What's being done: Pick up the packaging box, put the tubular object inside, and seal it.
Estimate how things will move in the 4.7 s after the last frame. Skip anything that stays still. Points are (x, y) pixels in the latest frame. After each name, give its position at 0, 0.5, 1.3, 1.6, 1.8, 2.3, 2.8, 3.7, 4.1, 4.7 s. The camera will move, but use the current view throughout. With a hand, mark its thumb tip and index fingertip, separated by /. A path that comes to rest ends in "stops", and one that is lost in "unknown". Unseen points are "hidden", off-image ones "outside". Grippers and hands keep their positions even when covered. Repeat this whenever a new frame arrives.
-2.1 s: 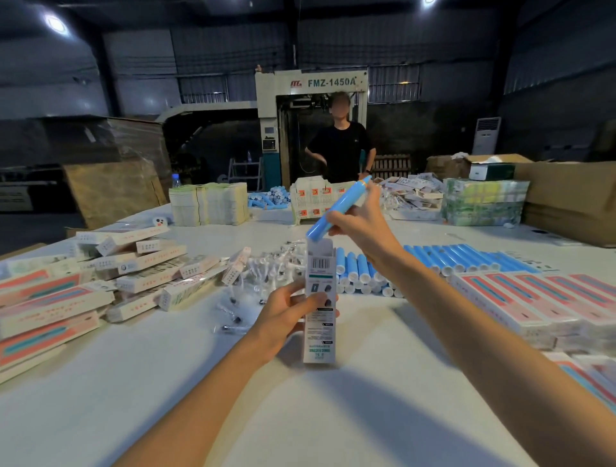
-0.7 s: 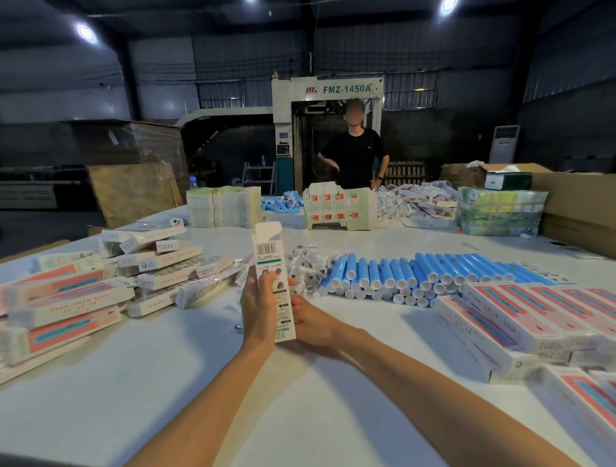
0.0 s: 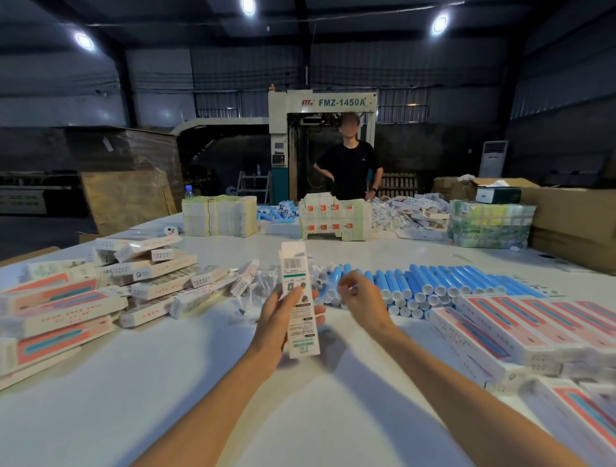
white and pink toothbrush box: (299, 303) (320, 317) (320, 316) (321, 317) (323, 321) (324, 323) (322, 327) (315, 334) stops
wrapped white brush head: (330, 288) (342, 241) hidden hidden hidden hidden hidden hidden hidden hidden
left hand: (300, 290)/(301, 283) (328, 307)/(322, 296) (325, 304)/(323, 293) (326, 304)/(303, 263) (328, 305)/(313, 267) (330, 309)/(319, 272) (331, 307)/(318, 269) (335, 339)/(312, 278) stops
right hand: (341, 289)/(338, 286) (350, 233)/(353, 220) (343, 266)/(344, 254) (327, 294)/(328, 266) (327, 295)/(328, 273) (332, 261)/(334, 253) (330, 263)/(328, 268) (332, 279)/(330, 280) (330, 280)/(329, 282) (336, 286)/(329, 279)

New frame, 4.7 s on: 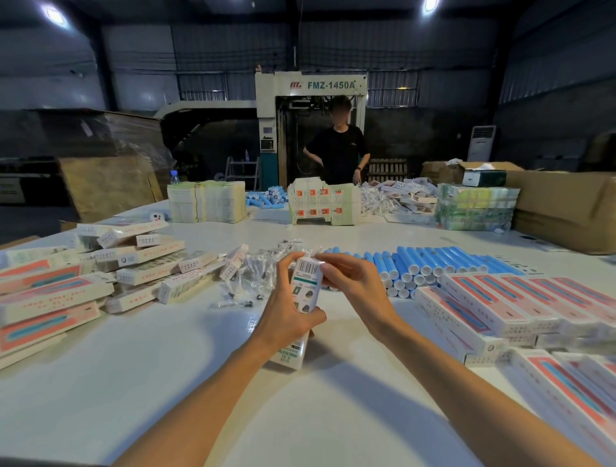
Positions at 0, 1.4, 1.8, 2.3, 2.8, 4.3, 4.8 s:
white and pink toothbrush box: (299, 311) (460, 313) outside outside outside stops
white and pink toothbrush box: (189, 282) (189, 282) (189, 282) (189, 282) (189, 282) (262, 256) (292, 279)
left hand: (319, 315)/(302, 255) (349, 328)/(357, 313) (344, 340)/(356, 341) (341, 343)/(352, 350) (325, 331)/(335, 335) (264, 256)/(259, 253) (294, 272)/(298, 269)
right hand: (323, 266)/(316, 260) (427, 269)/(422, 267) (612, 359)/outside outside (341, 284)/(344, 294) (316, 293)/(308, 299) (367, 269)/(365, 266)

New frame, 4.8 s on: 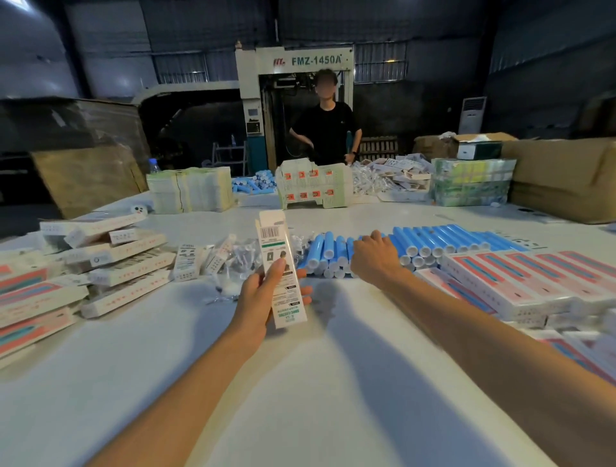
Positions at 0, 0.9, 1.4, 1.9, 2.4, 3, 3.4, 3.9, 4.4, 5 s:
white and pink toothbrush box: (280, 272) (284, 284) (305, 295) (303, 294) (266, 287) (253, 281) (278, 285) (315, 300) (317, 304) (336, 298)
blue tubular toothbrush handle: hidden (373, 249) (353, 171) (321, 205) hidden hidden hidden hidden hidden hidden
wrapped white brush head: hidden hidden hidden hidden hidden hidden (321, 229) (332, 217) hidden hidden
left hand: (283, 263)/(288, 259) (289, 270)/(295, 262) (313, 286)/(313, 273) (313, 281)/(312, 270) (274, 268)/(275, 264) (261, 267)/(262, 257) (287, 273)/(285, 266) (326, 288)/(326, 278) (327, 287)/(326, 275) (334, 286)/(301, 234)
right hand: (362, 254)/(360, 250) (373, 281)/(380, 248) (345, 182)/(356, 167) (311, 219)/(323, 167) (315, 236)/(309, 230) (266, 259)/(265, 250) (325, 216)/(328, 208) (335, 192)/(347, 184) (313, 234)/(313, 236) (335, 268)/(336, 238)

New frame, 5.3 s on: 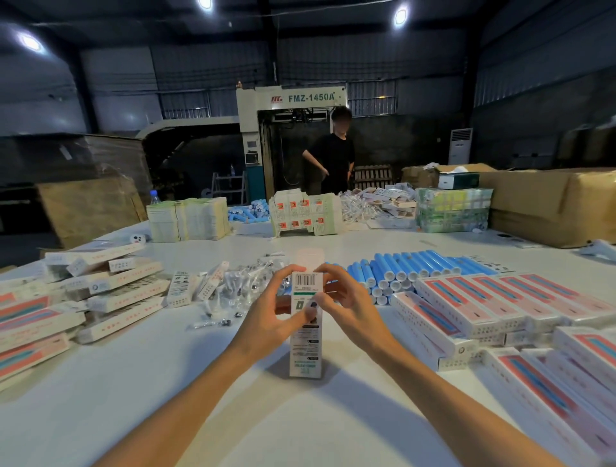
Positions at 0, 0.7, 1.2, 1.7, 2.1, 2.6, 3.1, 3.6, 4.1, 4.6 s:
white and pink toothbrush box: (306, 320) (302, 320) (297, 321) (308, 319) (309, 319) (304, 327) (300, 329) (300, 330) (291, 330) (280, 338)
left hand: (317, 307)/(301, 268) (316, 306)/(304, 267) (318, 307)/(302, 267) (320, 305)/(299, 266) (330, 335)/(300, 270) (327, 334)/(299, 270) (327, 338)/(308, 276) (332, 333)/(314, 273) (321, 314)/(300, 274) (316, 300)/(287, 273)
right hand: (317, 294)/(316, 273) (327, 263)/(331, 263) (323, 263)/(317, 261) (317, 269)/(318, 269) (322, 270)/(320, 271) (318, 269)/(318, 274) (316, 273)/(314, 275) (321, 269)/(317, 269) (311, 282)/(299, 271) (296, 296)/(302, 266)

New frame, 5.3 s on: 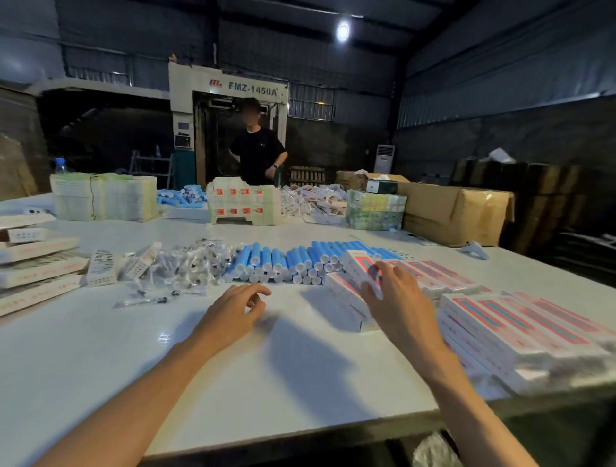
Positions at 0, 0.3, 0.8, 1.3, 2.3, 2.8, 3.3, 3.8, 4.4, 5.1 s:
white and pink toothbrush box: (373, 281) (434, 318) (451, 339) (420, 320) stops
white and pink toothbrush box: (38, 294) (38, 294) (38, 294) (38, 294) (40, 287) (57, 276) (191, 262) (191, 273) (195, 275) (204, 276)
blue tubular toothbrush handle: hidden hidden hidden hidden hidden hidden hidden hidden (241, 253) (231, 194)
left hand: (261, 301)/(270, 295) (262, 307)/(273, 307) (263, 311)/(275, 314) (244, 304)/(257, 298) (50, 295)/(25, 291) (61, 307)/(22, 277) (213, 255)/(204, 253) (197, 267)/(195, 264) (209, 271)/(200, 266) (218, 274)/(208, 263)
right hand: (366, 283)/(371, 276) (415, 313)/(432, 299) (419, 325)/(425, 304) (269, 268)/(270, 277) (243, 294)/(241, 305) (242, 295)/(239, 305) (257, 280)/(251, 289) (230, 257)/(241, 252) (240, 269)/(245, 239) (221, 196)/(234, 186)

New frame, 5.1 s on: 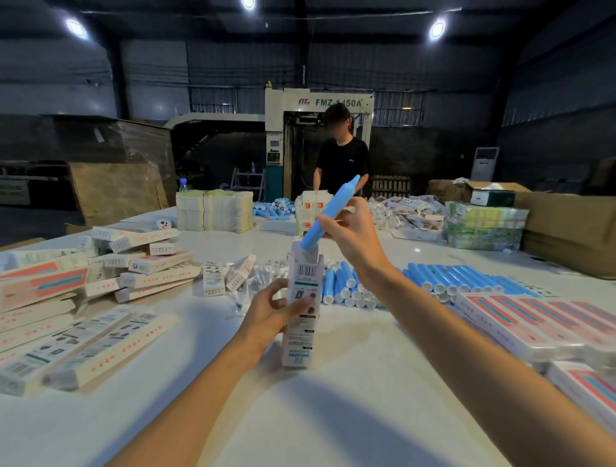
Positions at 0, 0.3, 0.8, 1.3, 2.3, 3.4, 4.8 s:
white and pink toothbrush box: (302, 307) (302, 308) (262, 299) (262, 297) (328, 320) (339, 326) (323, 332)
blue tubular toothbrush handle: (329, 214) (320, 229) hidden hidden hidden hidden hidden
wrapped white brush head: hidden hidden hidden (299, 284) (338, 240) hidden hidden
left hand: (313, 300)/(301, 285) (313, 297)/(304, 283) (260, 282)/(258, 279) (265, 283)/(265, 274) (333, 315)/(323, 293) (337, 311)/(322, 264) (346, 322)/(314, 263)
right hand: (318, 217)/(332, 206) (313, 246)/(321, 199) (326, 271)/(317, 264) (305, 292)/(305, 286) (335, 245)/(342, 227) (337, 293)/(335, 270) (326, 268)/(321, 263)

